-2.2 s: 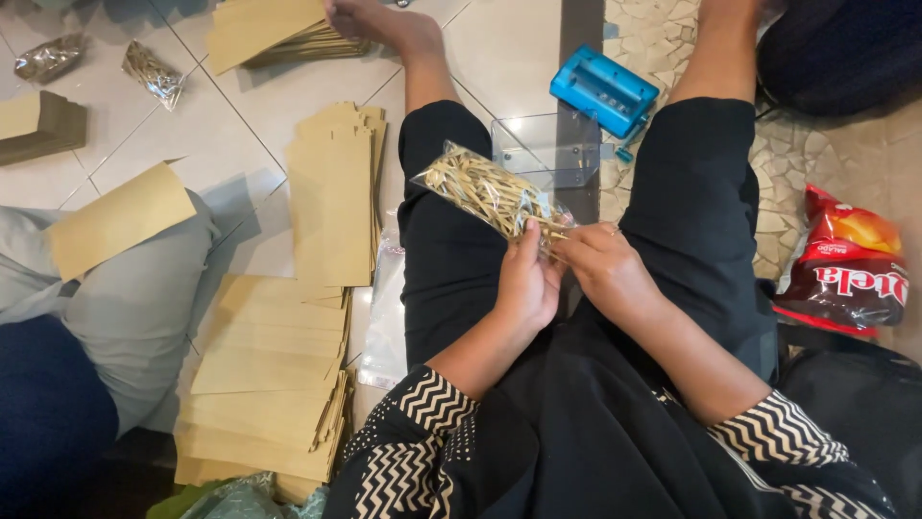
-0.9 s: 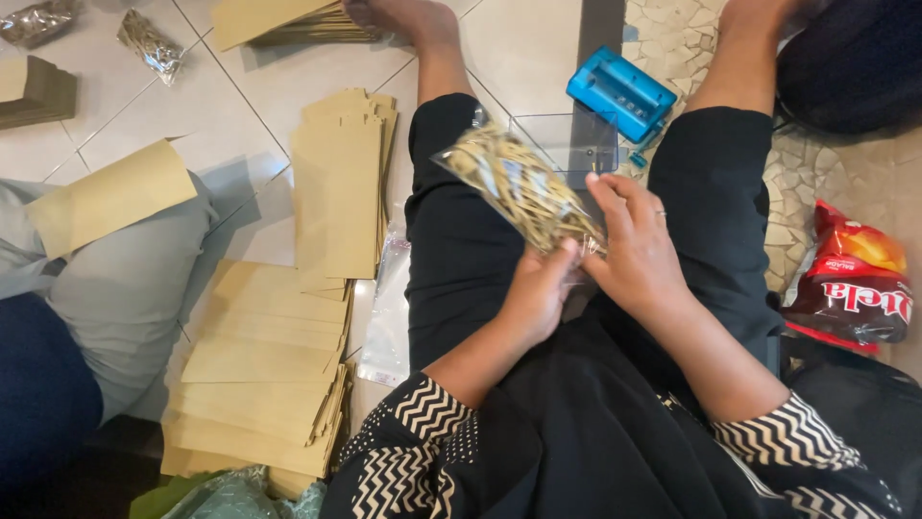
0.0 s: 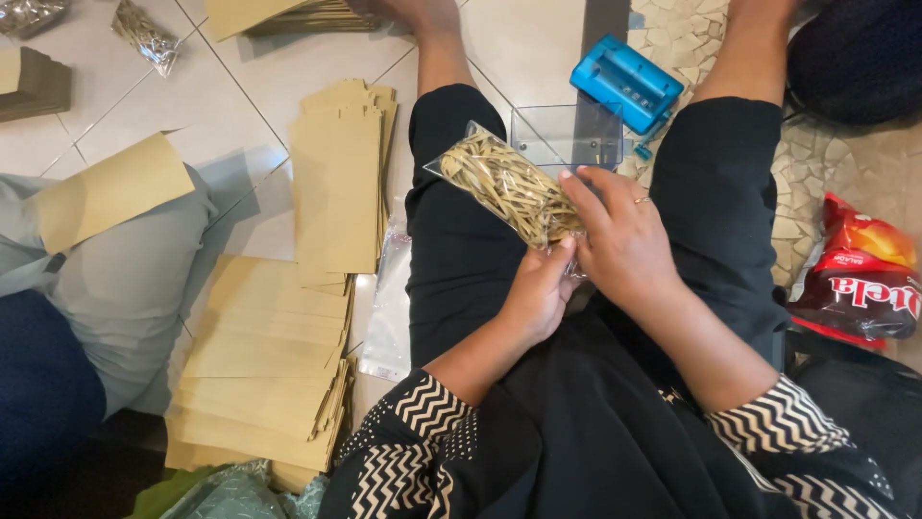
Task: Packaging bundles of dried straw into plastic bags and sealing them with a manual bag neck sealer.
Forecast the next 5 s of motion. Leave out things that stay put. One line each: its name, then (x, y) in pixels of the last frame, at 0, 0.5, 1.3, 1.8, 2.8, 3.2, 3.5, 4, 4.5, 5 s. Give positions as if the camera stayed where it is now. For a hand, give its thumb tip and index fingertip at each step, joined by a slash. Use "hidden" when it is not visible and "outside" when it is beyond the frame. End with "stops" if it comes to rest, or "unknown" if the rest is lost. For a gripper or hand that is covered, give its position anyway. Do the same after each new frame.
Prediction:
clear plastic bag of straw-like shreds: (510, 187) (509, 209) (535, 293) (554, 278) (557, 283) (566, 265) (565, 286) (554, 286) (554, 275) (562, 236)
left hand: (568, 233)/(575, 222) (508, 203)/(508, 186) (574, 317)/(574, 276) (570, 295)/(570, 259) (561, 305)/(561, 267) (565, 292)/(558, 247) (559, 312)/(561, 257) (561, 312)/(554, 250) (562, 271)/(537, 223) (529, 161)/(536, 148)
right hand: (580, 222)/(563, 177) (581, 241)/(556, 228) (604, 282)/(561, 242) (619, 263)/(603, 238) (638, 242)/(616, 241) (648, 285)/(616, 221) (564, 343)/(564, 292) (618, 298)/(601, 268) (595, 232)/(593, 230) (626, 158)/(629, 151)

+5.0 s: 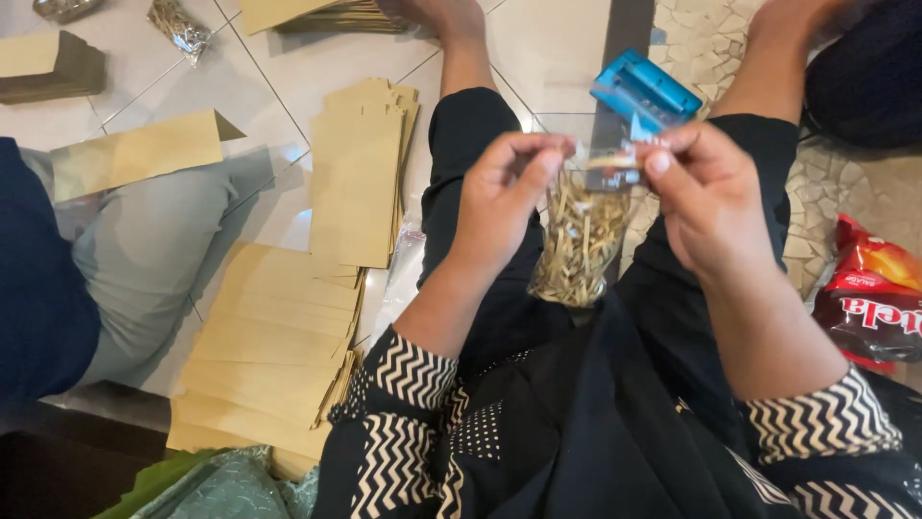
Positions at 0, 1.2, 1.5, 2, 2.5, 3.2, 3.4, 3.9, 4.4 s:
clear plastic bag of straw-like shreds: (582, 234) (631, 233) (644, 243) (615, 241) (619, 242) (599, 242) (613, 250) (625, 241) (637, 266)
left hand: (555, 158)/(563, 146) (637, 186)/(650, 150) (645, 209)/(661, 175) (603, 202)/(613, 168) (604, 203)/(611, 169) (584, 201)/(573, 155) (589, 206)/(580, 158) (593, 212)/(603, 199) (591, 221)/(607, 203)
right hand: (650, 160)/(653, 154) (655, 161)/(659, 146) (671, 178)/(674, 168) (843, 206)/(837, 175) (773, 190)/(766, 137) (904, 190)/(906, 186) (845, 176)/(838, 135) (678, 211)/(672, 207) (706, 224)/(695, 201)

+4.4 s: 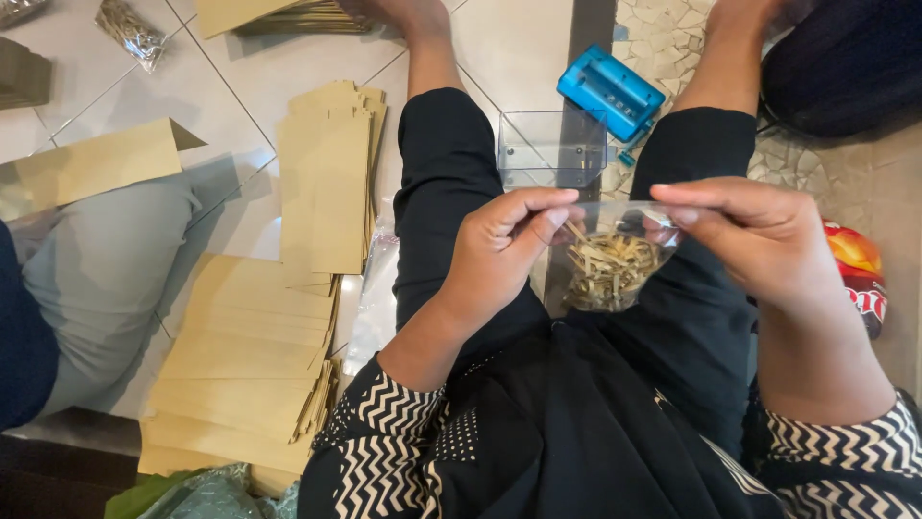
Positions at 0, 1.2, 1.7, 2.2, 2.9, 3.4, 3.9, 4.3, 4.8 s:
clear plastic bag of straw-like shreds: (608, 259) (590, 231) (675, 209) (706, 218) (582, 203) (384, 129) (149, 53) stops
blue hand-crank shredder top: (611, 94) (611, 94) (611, 94) (611, 94) (611, 94) (611, 94) (611, 94) (605, 73) (624, 52)
clear plastic shredder bin: (552, 148) (552, 148) (552, 148) (552, 148) (552, 148) (552, 148) (552, 148) (559, 129) (561, 130)
left hand: (561, 216)/(575, 197) (527, 198)/(541, 178) (456, 199)/(465, 165) (476, 204)/(464, 176) (577, 230)/(569, 211) (400, 150)/(399, 132) (482, 149)/(460, 138) (507, 159)/(486, 138) (510, 152)/(501, 141)
right hand: (673, 215)/(662, 192) (650, 225)/(672, 164) (709, 233)/(725, 191) (783, 211)/(787, 193) (641, 257)/(655, 235) (646, 227)/(623, 224) (652, 146)/(660, 123) (611, 122)/(631, 63) (634, 97)/(644, 34)

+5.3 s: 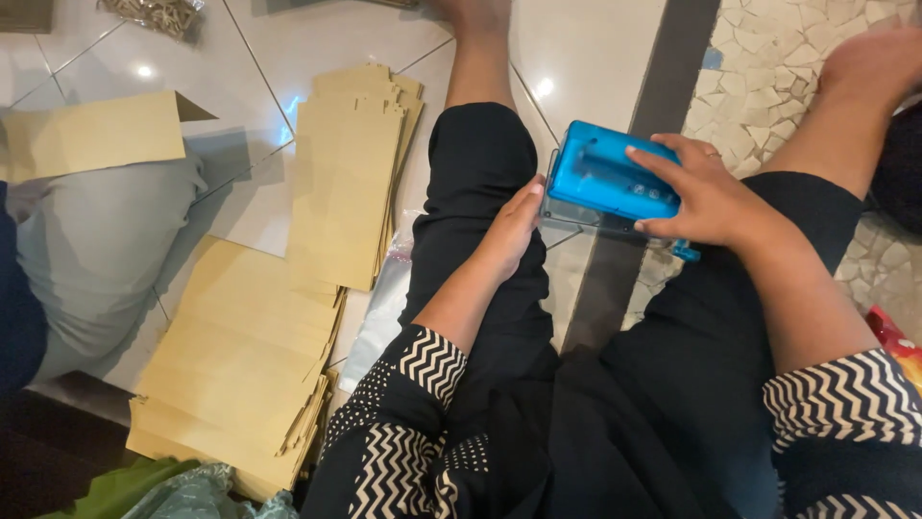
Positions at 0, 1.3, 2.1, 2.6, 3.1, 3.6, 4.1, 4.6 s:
blue hand-crank shredder top: (617, 176) (598, 205) (598, 225) (581, 238) stops
clear plastic shredder bin: (591, 216) (571, 250) stops
tan paper sheet: hidden (341, 189) (357, 171) (559, 212) (577, 254) (623, 253) (686, 237) (699, 241)
tan paper sheet: hidden hidden hidden (680, 184) (708, 249) (718, 211) (767, 216) (821, 221)
left hand: (537, 188)/(540, 176) (414, 176)/(396, 151) (336, 192)/(331, 178) (504, 265)/(499, 247) (549, 266)/(551, 264) (503, 241)/(499, 212) (388, 206)/(379, 208) (361, 213)/(363, 208)
right hand: (643, 229)/(629, 151) (628, 254)/(613, 180) (619, 254)/(622, 201) (607, 271)/(603, 274) (687, 263)/(742, 226) (651, 276)/(651, 293) (711, 275)/(708, 288) (721, 275)/(717, 290)

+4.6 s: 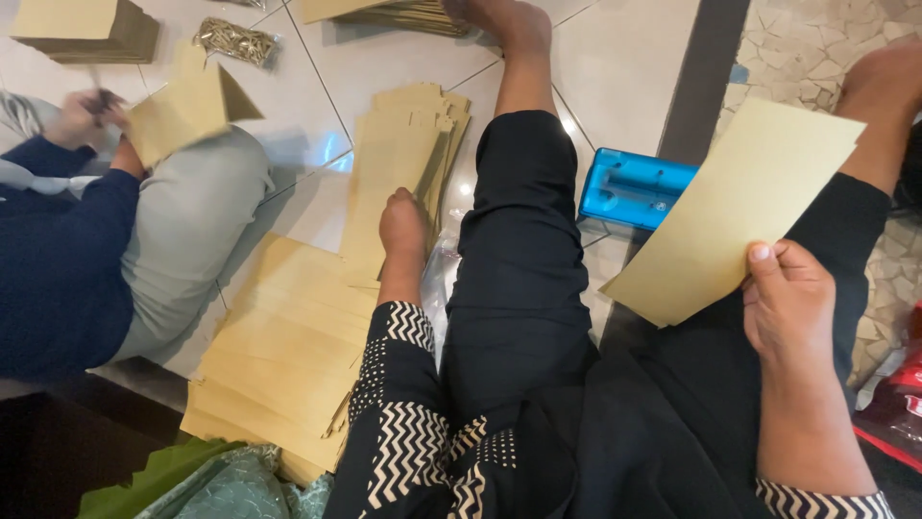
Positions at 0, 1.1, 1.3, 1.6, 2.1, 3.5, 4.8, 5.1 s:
blue hand-crank shredder top: (637, 190) (637, 190) (637, 190) (637, 190) (637, 190) (637, 190) (655, 187) (652, 191)
clear plastic shredder bin: (611, 228) (611, 228) (611, 228) (611, 228) hidden hidden (632, 229) (631, 234)
tan paper sheet: (735, 213) (701, 111) (787, 84) (822, 87) (746, 132) (708, 92) stops
tan paper sheet: (850, 148) (648, 79) stops
tan paper sheet: (396, 187) (395, 194) (398, 190) (367, 181) (503, 107) (664, 133) (650, 157) (646, 157)
left hand: (407, 208)/(408, 204) (399, 215)/(396, 228) (399, 212)/(398, 227) (378, 207)/(376, 222) (480, 129)/(477, 130) (616, 159)/(618, 161) (615, 162)/(616, 164) (612, 172)/(611, 171)
right hand: (758, 243)/(755, 258) (706, 143)/(706, 140) (776, 123)/(770, 106) (865, 108)/(872, 82) (783, 131)/(801, 108) (687, 172)/(684, 171) (675, 232)/(710, 183) (677, 256)/(696, 201)

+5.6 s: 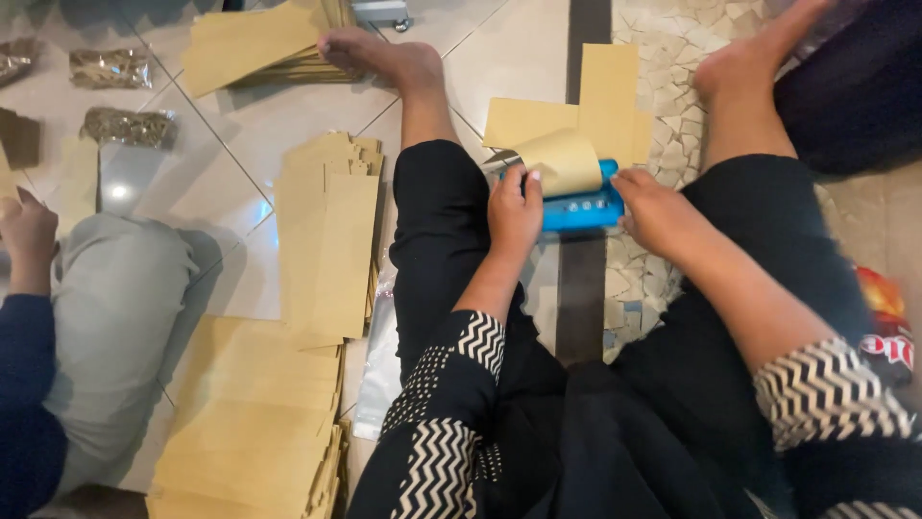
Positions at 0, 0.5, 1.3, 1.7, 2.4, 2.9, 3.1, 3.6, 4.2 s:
blue hand-crank shredder top: (569, 206) (569, 158) (563, 220) (559, 219) (558, 225) (565, 211) stops
clear plastic shredder bin: (572, 235) (572, 191) hidden hidden hidden hidden hidden hidden hidden
tan paper sheet: (556, 163) (543, 115) (555, 181) (554, 180) (557, 192) (560, 176) (556, 182) (557, 164) (558, 163)
left hand: (536, 174)/(530, 169) (527, 126)/(523, 123) (546, 210)/(517, 176) (589, 258)/(605, 238) (594, 246)/(605, 233) stops
right hand: (624, 220)/(614, 180) (615, 169)/(605, 131) (643, 270)/(633, 238) (647, 252)/(638, 227) (624, 253)/(626, 251) (651, 208)/(653, 191) (625, 177)/(628, 176) (651, 239)/(647, 225) (637, 261)/(635, 250)

